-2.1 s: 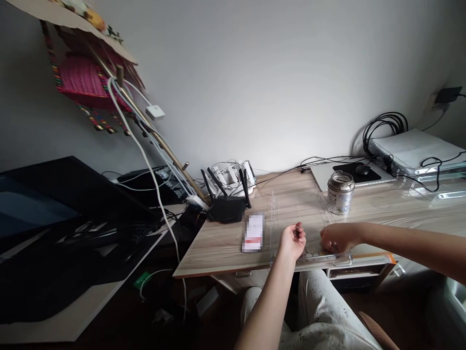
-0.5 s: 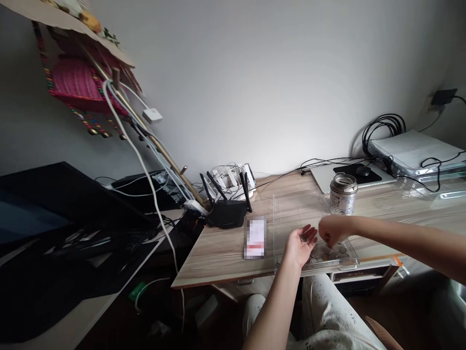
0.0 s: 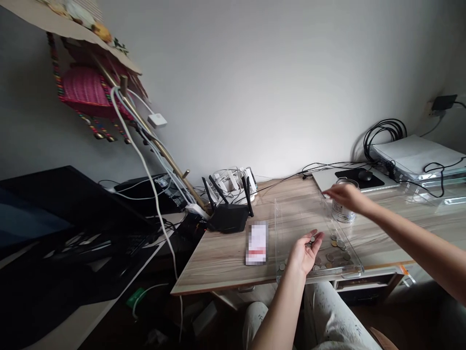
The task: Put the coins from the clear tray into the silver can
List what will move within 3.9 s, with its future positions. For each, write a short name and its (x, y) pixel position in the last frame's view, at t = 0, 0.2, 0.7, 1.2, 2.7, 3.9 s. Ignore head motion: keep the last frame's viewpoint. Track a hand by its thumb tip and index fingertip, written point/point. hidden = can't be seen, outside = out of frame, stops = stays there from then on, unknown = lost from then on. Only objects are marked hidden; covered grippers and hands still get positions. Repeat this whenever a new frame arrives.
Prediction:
left hand: (312, 238)/(314, 231) (314, 238)/(314, 231) (311, 235)/(312, 230) (312, 242)/(312, 230) (299, 229)/(312, 227) (298, 227)/(312, 222)
right hand: (328, 194)/(325, 197) (344, 176)/(348, 177) (324, 207)/(324, 206) (338, 185)/(337, 186) (314, 245)/(306, 241) (330, 201)/(327, 202)

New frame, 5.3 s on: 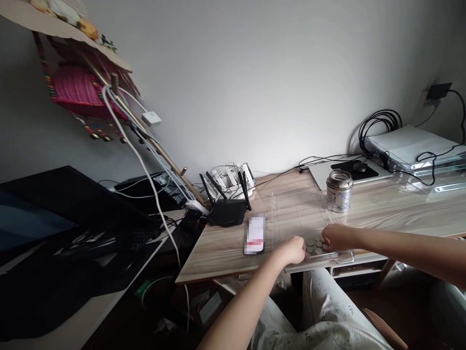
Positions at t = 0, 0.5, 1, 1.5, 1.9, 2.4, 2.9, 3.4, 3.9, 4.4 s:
handful of coins: hidden hidden hidden (297, 235) (294, 236) (294, 235) (296, 235) (289, 229) (282, 236) (290, 237)
left hand: (306, 250)/(304, 252) (316, 257)/(318, 249) (315, 257)/(319, 257) (298, 223)/(299, 227) (297, 226)/(298, 224) (296, 227)/(299, 223) (296, 227)/(298, 223) (290, 222)/(290, 221) (283, 227)/(284, 225) (292, 226)/(294, 225)
right hand: (330, 249)/(330, 247) (330, 255)/(329, 254) (330, 253)/(333, 253) (316, 233)/(314, 228) (335, 249)/(330, 250) (344, 246)/(338, 246) (336, 245)/(333, 248) (311, 226)/(308, 223) (307, 235)/(304, 232) (342, 174)/(340, 173)

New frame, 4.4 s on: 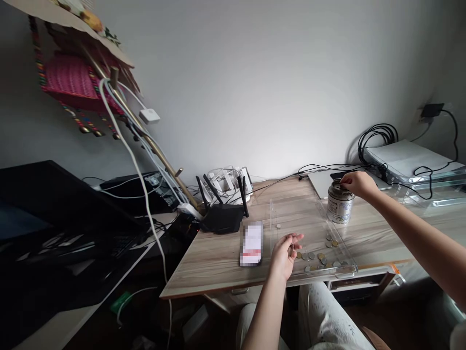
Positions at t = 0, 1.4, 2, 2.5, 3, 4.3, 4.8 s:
handful of coins: (291, 249) (280, 249) (292, 244) (303, 242) (305, 244) stops
left hand: (294, 237)/(295, 235) (280, 235)/(282, 237) (294, 232)/(297, 233) (305, 239)/(307, 229) (307, 234)/(308, 233) (298, 231)/(305, 230) (294, 230)/(303, 228)
right hand: (345, 184)/(343, 183) (325, 188)/(318, 184) (332, 184)/(329, 182) (330, 189)/(328, 189) (325, 200)/(321, 197) (317, 213)/(315, 214) (337, 187)/(334, 186)

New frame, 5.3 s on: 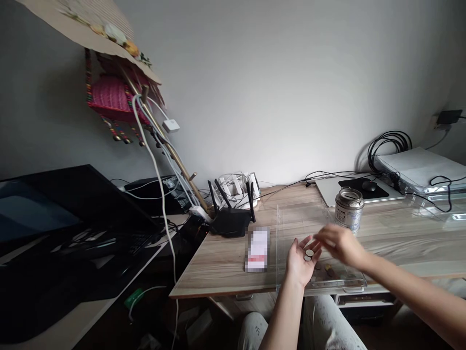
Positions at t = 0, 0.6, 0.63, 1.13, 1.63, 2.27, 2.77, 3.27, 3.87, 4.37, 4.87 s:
left hand: (299, 237)/(311, 236) (298, 237)/(310, 234) (298, 236)/(310, 234) (298, 236)/(312, 235) (296, 236)/(309, 233) (298, 235)/(311, 234) (304, 241)/(311, 241) (321, 268)/(328, 265) (313, 280)/(317, 275) (326, 279)/(329, 262) (328, 279)/(332, 273)

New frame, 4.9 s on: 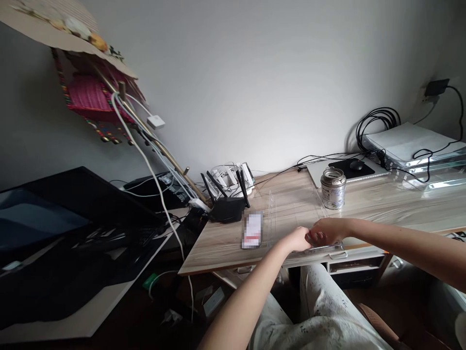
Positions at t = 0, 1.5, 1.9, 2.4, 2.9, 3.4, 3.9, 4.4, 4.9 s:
left hand: (310, 248)/(314, 244) (308, 226)/(308, 224) (295, 218)/(296, 220) (291, 221)/(292, 221) (293, 222)/(295, 220) (290, 221)/(291, 220) (290, 221)/(291, 219) (291, 221)/(295, 218) (294, 223)/(295, 218)
right hand: (325, 244)/(319, 245) (309, 223)/(309, 222) (313, 228)/(311, 225) (328, 242)/(323, 238) (309, 224)/(307, 224) (326, 230)/(321, 225) (325, 231)/(322, 230) (329, 234)/(327, 232) (328, 175)/(329, 175)

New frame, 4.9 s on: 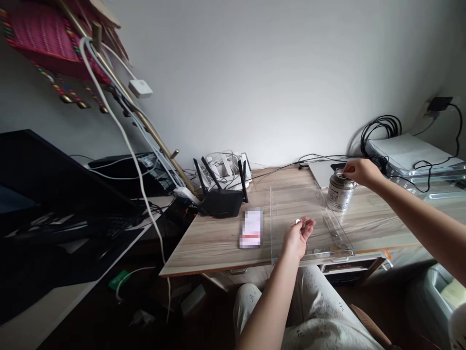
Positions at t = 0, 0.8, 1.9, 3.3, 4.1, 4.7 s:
right hand: (343, 176)/(344, 176) (345, 176)/(346, 175) (343, 175)/(341, 171) (317, 212)/(314, 210) (349, 175)/(348, 176) (345, 175)/(344, 176)

